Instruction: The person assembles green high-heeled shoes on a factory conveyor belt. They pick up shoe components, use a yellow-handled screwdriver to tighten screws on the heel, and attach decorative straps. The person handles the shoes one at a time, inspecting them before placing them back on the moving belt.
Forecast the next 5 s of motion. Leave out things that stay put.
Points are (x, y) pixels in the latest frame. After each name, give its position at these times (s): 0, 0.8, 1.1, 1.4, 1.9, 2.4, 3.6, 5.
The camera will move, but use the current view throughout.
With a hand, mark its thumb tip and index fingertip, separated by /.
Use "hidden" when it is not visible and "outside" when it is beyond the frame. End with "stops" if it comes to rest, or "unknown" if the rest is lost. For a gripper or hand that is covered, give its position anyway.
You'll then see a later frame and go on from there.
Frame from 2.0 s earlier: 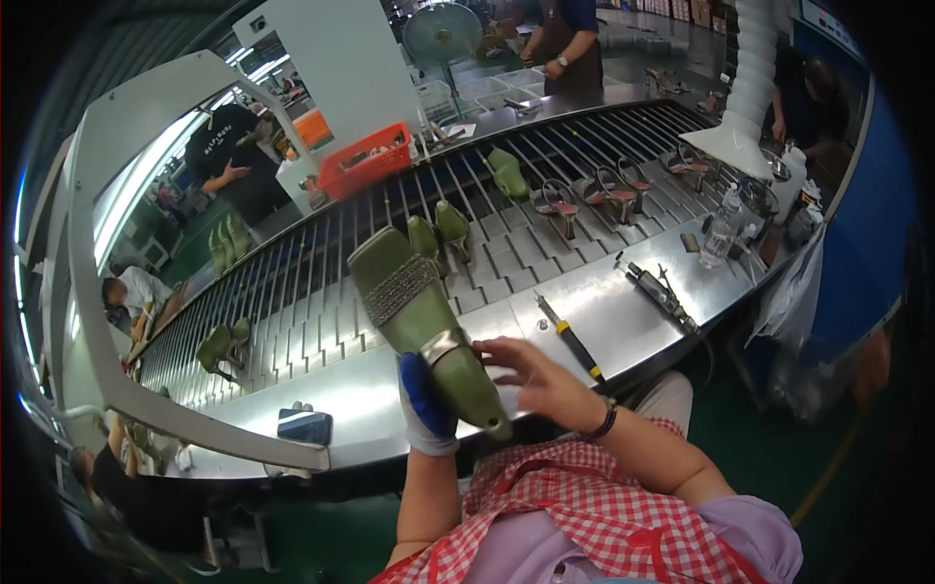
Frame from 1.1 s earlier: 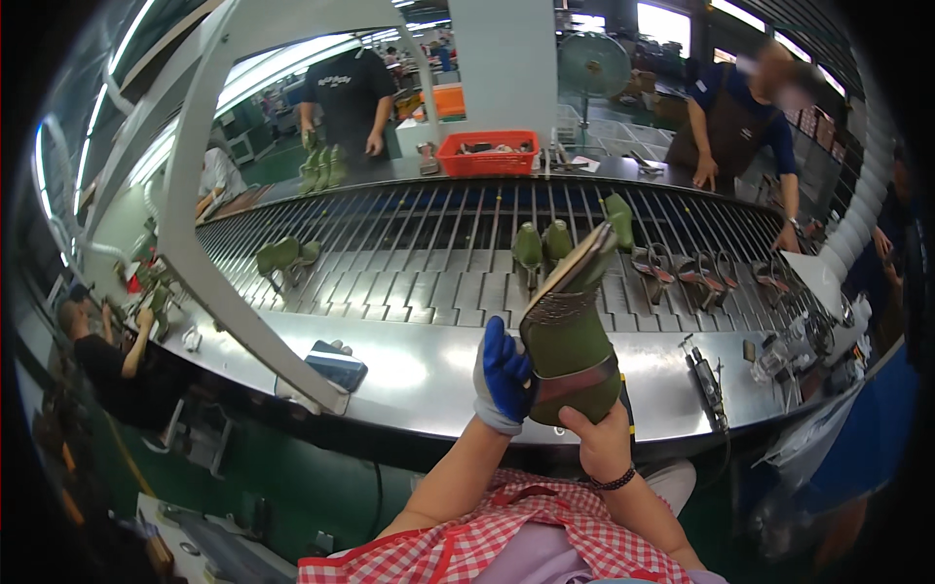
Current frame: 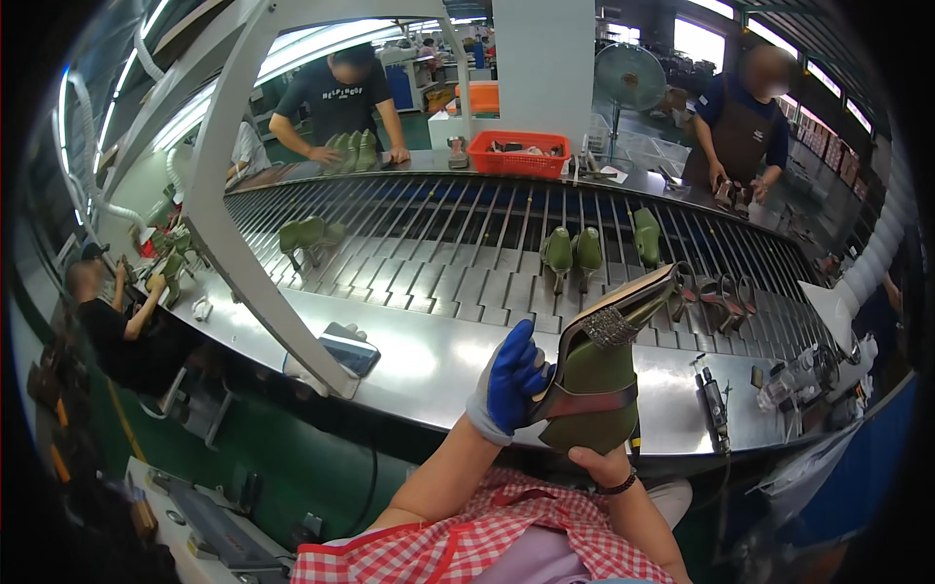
metallic high-heeled sandal with glitter straps: (577, 365) (529, 329) (566, 332) (447, 260) (481, 325) (580, 348) (528, 345) (521, 356)
green plastic shoe last: (596, 377) (527, 358) (568, 372) (572, 400) (644, 272) (624, 230) stops
yellow and black handled tool: (635, 408) (635, 408) (635, 408) (635, 408) (635, 408) (635, 408) (663, 394) (609, 415)
left hand: (520, 326)/(514, 354) (480, 325)/(463, 349) (518, 318)/(506, 337) (412, 266)/(420, 283) (452, 343)/(455, 325) (564, 367)/(573, 363) (500, 385)/(538, 369) (515, 413)/(534, 391)
right hand: (570, 454)/(570, 410) (522, 438)/(508, 424) (557, 443)/(544, 430) (597, 467)/(570, 435) (650, 297)/(659, 285) (572, 386)/(578, 362) (659, 405)/(667, 388) (611, 442)/(618, 412)

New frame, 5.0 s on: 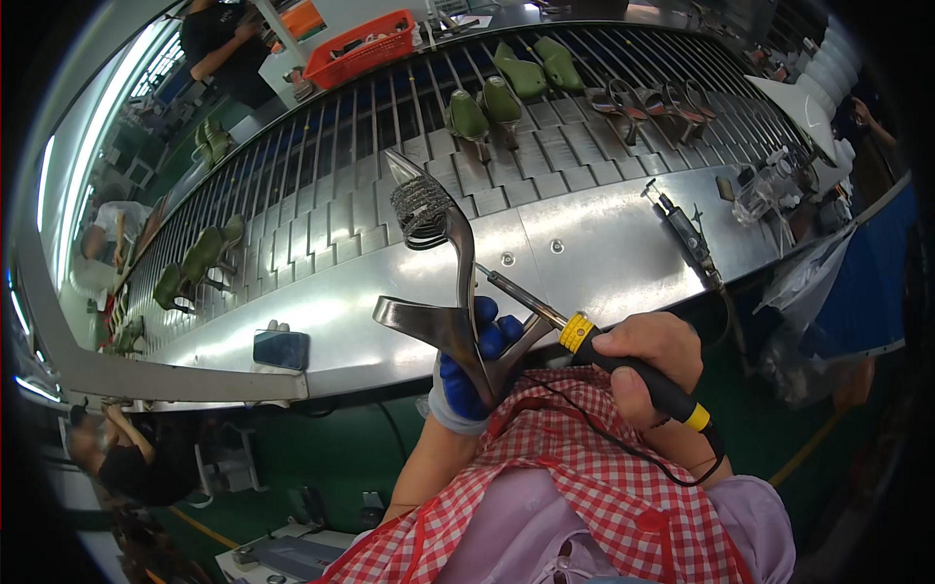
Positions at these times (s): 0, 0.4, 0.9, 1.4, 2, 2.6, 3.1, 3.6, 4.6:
metallic high-heeled sandal with glitter straps: (456, 277) (460, 278) (441, 279) (470, 294) (499, 251) (419, 293) (434, 309) (428, 314) (359, 315)
yellow and black handled tool: (596, 346) (594, 322) (563, 366) (653, 247) (644, 263) (592, 313) (552, 391) (533, 395) (570, 275)
left hand: (481, 351)/(492, 307) (429, 350)/(485, 309) (434, 338)/(466, 306) (452, 349)/(446, 336) (406, 296)/(408, 269) (357, 289)/(423, 255) (405, 337)/(466, 294) (395, 333)/(454, 300) (342, 309)/(382, 299)
right hand: (610, 372)/(606, 334) (609, 363)/(605, 319) (580, 399)/(571, 365) (644, 321)/(643, 265) (601, 273)/(627, 282) (594, 406)/(585, 334) (576, 433)/(550, 403) (553, 433)/(526, 409) (582, 292)/(561, 274)

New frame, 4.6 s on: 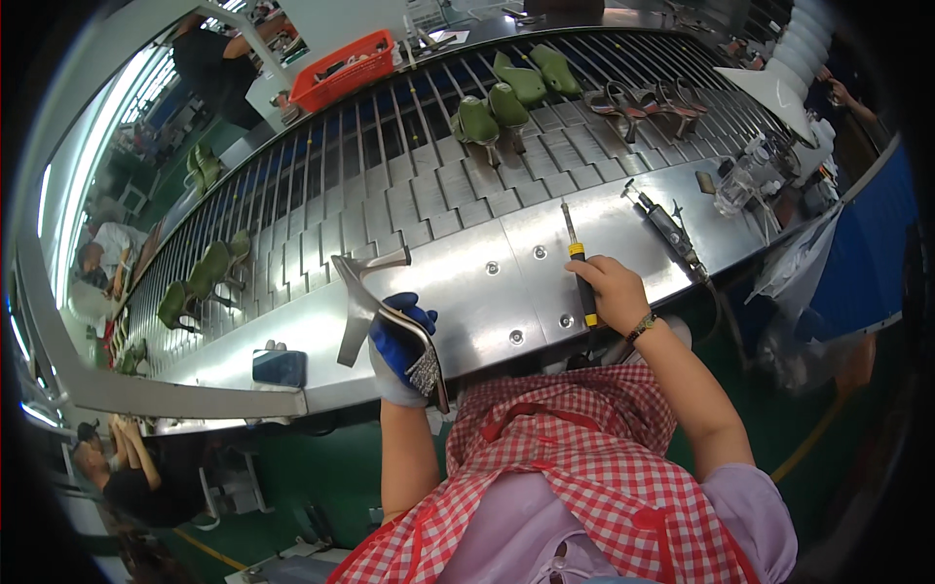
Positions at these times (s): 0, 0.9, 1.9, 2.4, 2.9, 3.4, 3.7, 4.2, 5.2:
metallic high-heeled sandal with glitter straps: (383, 318) (546, 311) (579, 108) stops
yellow and black handled tool: (580, 269) (543, 264) stops
metallic high-heeled sandal with glitter straps: (513, 127) (513, 127) (505, 107) (502, 124) (437, 140) (351, 270) (368, 290) (551, 301) (423, 332)
green plastic shoe last: (507, 104) (507, 104) (490, 89) (486, 106) (428, 118) (363, 290) (397, 316) (577, 340) (447, 372)
high-heeled sandal on green last: (476, 124) (476, 124) (475, 112) (399, 156) (306, 195) (310, 202) stops
left hand: (374, 308)/(410, 298) (536, 301)/(531, 277) (509, 122)/(460, 123) (416, 167)/(389, 155) (325, 216)/(293, 211) (343, 271)/(393, 248) (359, 292)/(399, 262) (513, 301)/(523, 271) (428, 323)/(435, 298)
right hand: (592, 283)/(572, 267) (576, 271)/(566, 269) (521, 117)/(536, 102) (521, 120)/(528, 113) (521, 134)/(512, 140) (436, 356)/(429, 291) (495, 372)/(494, 348) (632, 395)/(644, 378) (537, 407)/(544, 388)

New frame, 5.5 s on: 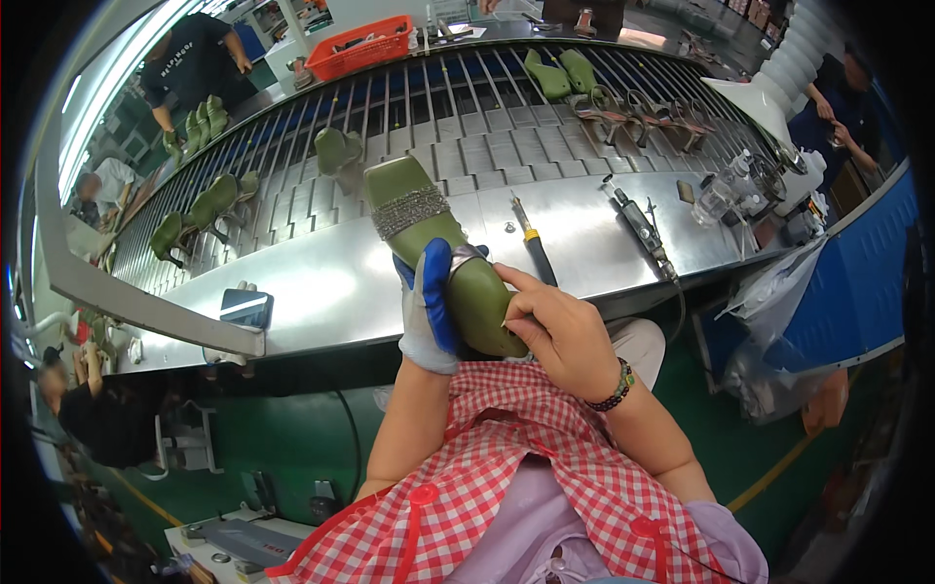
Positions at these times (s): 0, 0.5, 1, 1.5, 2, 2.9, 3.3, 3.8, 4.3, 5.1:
metallic high-heeled sandal with glitter straps: (431, 234) (470, 289) (482, 320) (389, 237) (464, 192) (441, 214) (403, 218) (389, 226) (401, 225) (386, 214)
green plastic shoe last: (446, 260) (446, 299) (449, 320) (400, 241) (479, 183) (449, 208) (423, 222) (406, 221) (417, 221) (395, 216)
left hand: (423, 246)/(451, 235) (419, 269)/(499, 266) (431, 289)/(522, 314) (357, 247)/(413, 212) (353, 231)/(348, 199) (369, 210)/(377, 252) (348, 243)/(351, 232) (342, 244)/(350, 229) (343, 236)/(354, 237) (337, 221)/(340, 253)
right hand: (513, 328)/(519, 313) (534, 242)/(524, 243) (501, 249)/(496, 244) (473, 319)/(476, 258) (499, 260)/(500, 232) (474, 290)/(481, 258) (445, 306)/(449, 253) (435, 325)/(424, 261) (443, 329)/(424, 272) (422, 324)/(400, 295)

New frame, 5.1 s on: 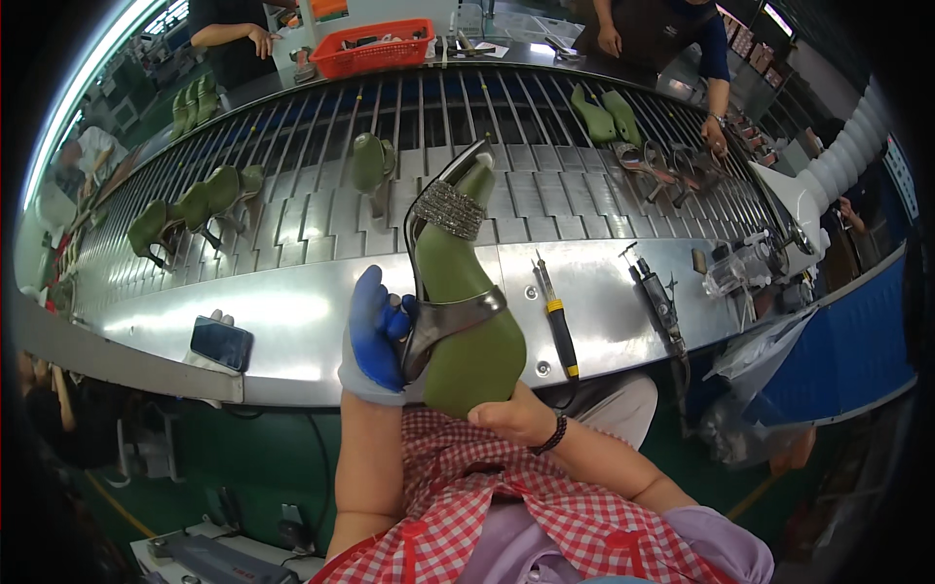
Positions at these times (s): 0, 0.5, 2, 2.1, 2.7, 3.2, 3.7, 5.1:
yellow and black handled tool: (557, 318) (557, 318) (557, 318) (557, 318) (557, 318) (557, 318) (557, 318) (590, 325)
metallic high-heeled sandal with glitter straps: (434, 277) (272, 181) (456, 307) (455, 310) (454, 314) (471, 319) (459, 329) (398, 322)
green plastic shoe last: (465, 299) (412, 406) (460, 100) stops
left hand: (370, 274)/(372, 315) (245, 218)/(253, 245) (408, 363)/(458, 339) (407, 366)/(460, 340) (428, 362)/(463, 332) (439, 372)/(481, 356) (434, 373)/(469, 354) (375, 369)/(412, 326)
right hand: (471, 411)/(444, 374) (471, 461)/(426, 429) (493, 321)/(495, 273) (487, 334)/(494, 274) (469, 379)/(495, 276) (507, 317)/(514, 288) (497, 325)/(504, 292) (589, 363)/(608, 333)

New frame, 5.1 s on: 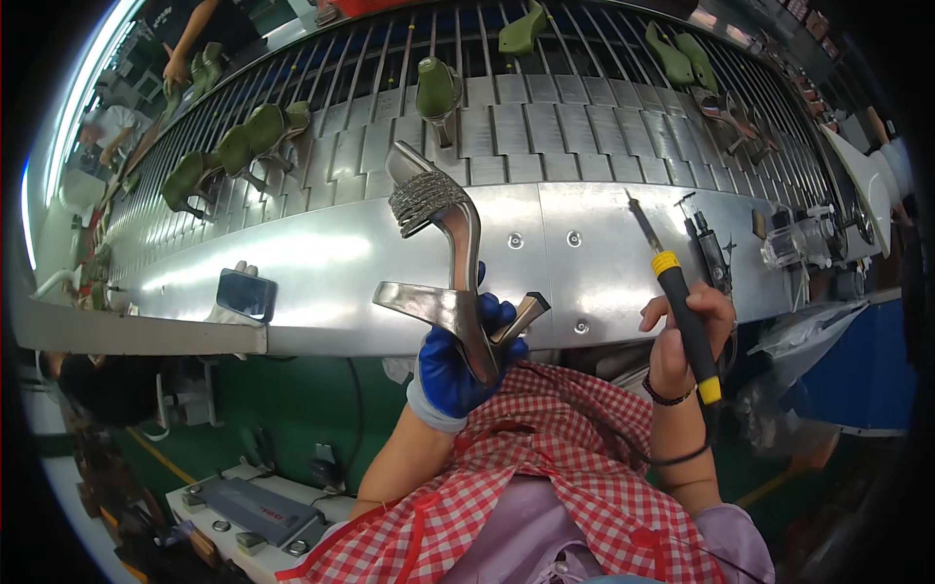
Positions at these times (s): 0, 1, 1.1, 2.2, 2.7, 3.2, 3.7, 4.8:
yellow and black handled tool: (673, 285) (609, 325) (609, 325) (581, 267) (563, 260) (563, 260) (561, 255) (625, 268)
metallic high-heeled sandal with glitter straps: (457, 263) (469, 272) (468, 272) (427, 272) (472, 237) (546, 101) (507, 95) (508, 90)
high-heeled sandal on green last: (437, 92) (437, 92) (437, 92) (437, 92) (437, 92) (437, 92) (445, 89) (397, 97)
left hand: (430, 317)/(474, 268) (443, 321)/(486, 280) (443, 321)/(485, 281) (402, 309)/(442, 271) (486, 303)/(487, 266) (446, 185)/(422, 145) (469, 103)/(418, 88) (385, 114)/(397, 103)
right hand: (671, 329)/(694, 297) (622, 358)/(632, 333) (620, 361)/(630, 336) (596, 293)/(573, 273) (555, 306)/(554, 262) (564, 118)/(559, 125) (558, 285)/(587, 231) (515, 121)/(538, 103)

